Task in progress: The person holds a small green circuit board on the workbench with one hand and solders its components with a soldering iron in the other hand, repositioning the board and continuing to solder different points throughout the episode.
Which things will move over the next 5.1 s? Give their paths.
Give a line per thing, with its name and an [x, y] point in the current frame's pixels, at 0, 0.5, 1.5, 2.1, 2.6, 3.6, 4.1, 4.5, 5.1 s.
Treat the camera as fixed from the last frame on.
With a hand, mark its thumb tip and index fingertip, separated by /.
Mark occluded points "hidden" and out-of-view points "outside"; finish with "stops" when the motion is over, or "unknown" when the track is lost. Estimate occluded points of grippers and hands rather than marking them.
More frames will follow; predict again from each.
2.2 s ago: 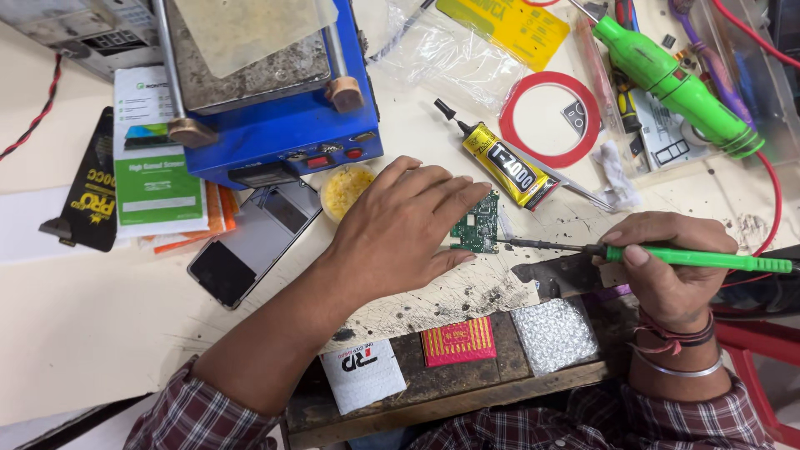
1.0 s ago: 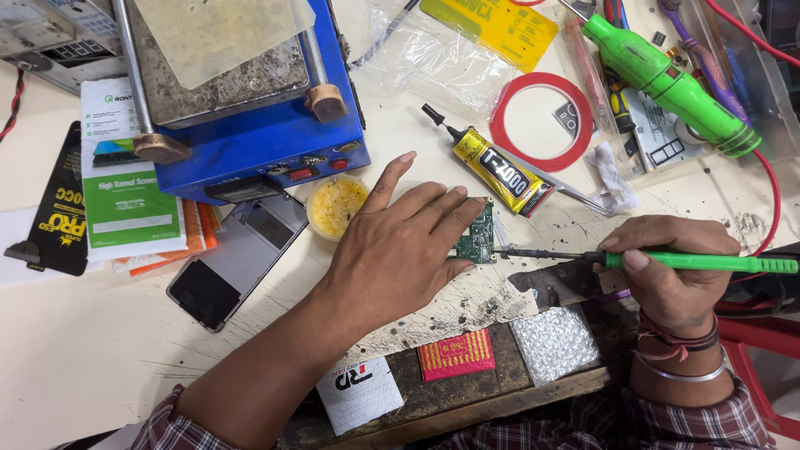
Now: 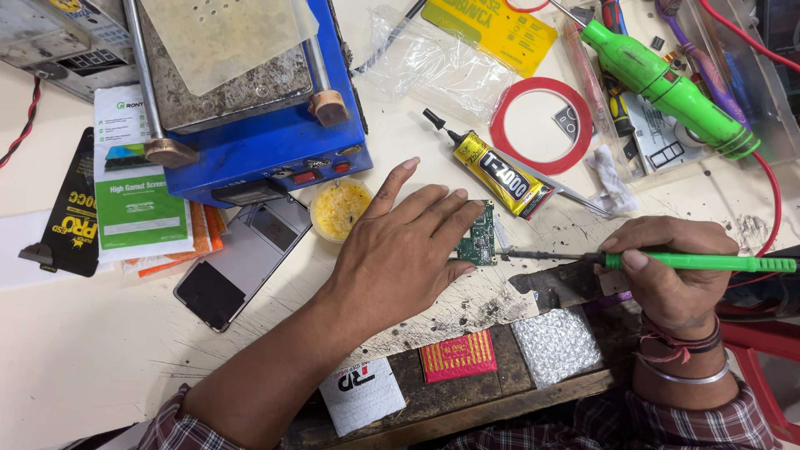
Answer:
slim green-handled soldering iron: [645, 260] [645, 259] [642, 257] [742, 328] [773, 378] [787, 388] [772, 382] [776, 375] [771, 374]
right hand: [630, 251]/[619, 247] [631, 249]/[619, 247] [630, 250]/[616, 246] [737, 324]/[715, 306] [758, 356]/[750, 351] [774, 364]/[759, 362] [766, 357]/[753, 358] [765, 352]/[755, 353] [770, 365]/[758, 366]

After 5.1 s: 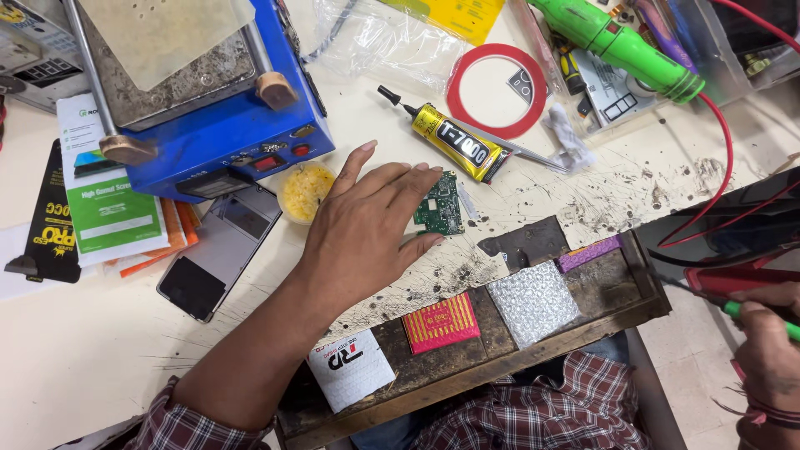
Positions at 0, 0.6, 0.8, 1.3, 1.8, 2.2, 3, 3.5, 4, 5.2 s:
slim green-handled soldering iron: [750, 315] [751, 298] [758, 304] [766, 303] [755, 294] [774, 311] [760, 316] [784, 319] [712, 273] [610, 224]
right hand: [749, 307]/[737, 309] [749, 297]/[737, 293] [748, 296]/[734, 298] [744, 297]/[738, 291] [750, 280]/[736, 277] [759, 289]/[747, 295] [746, 286]/[731, 284] [771, 301]/[752, 301] [707, 263]/[683, 248] [588, 215]/[581, 206]

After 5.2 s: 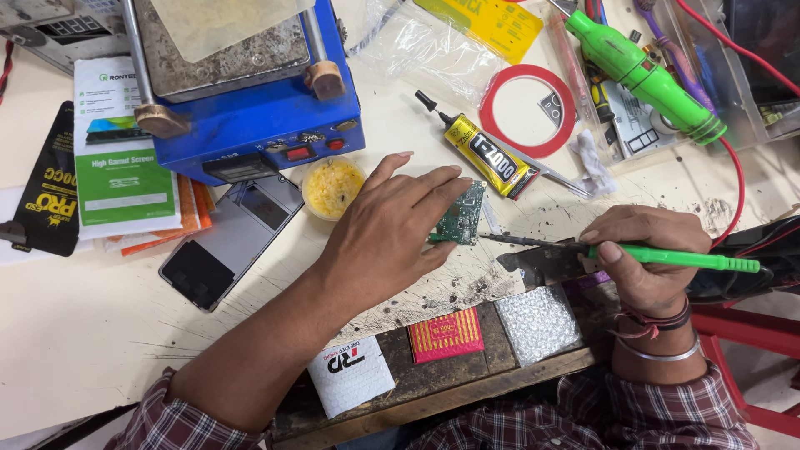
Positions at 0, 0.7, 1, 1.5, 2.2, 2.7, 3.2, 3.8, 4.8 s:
right hand: [603, 242]/[594, 233] [590, 245]/[587, 239] stops

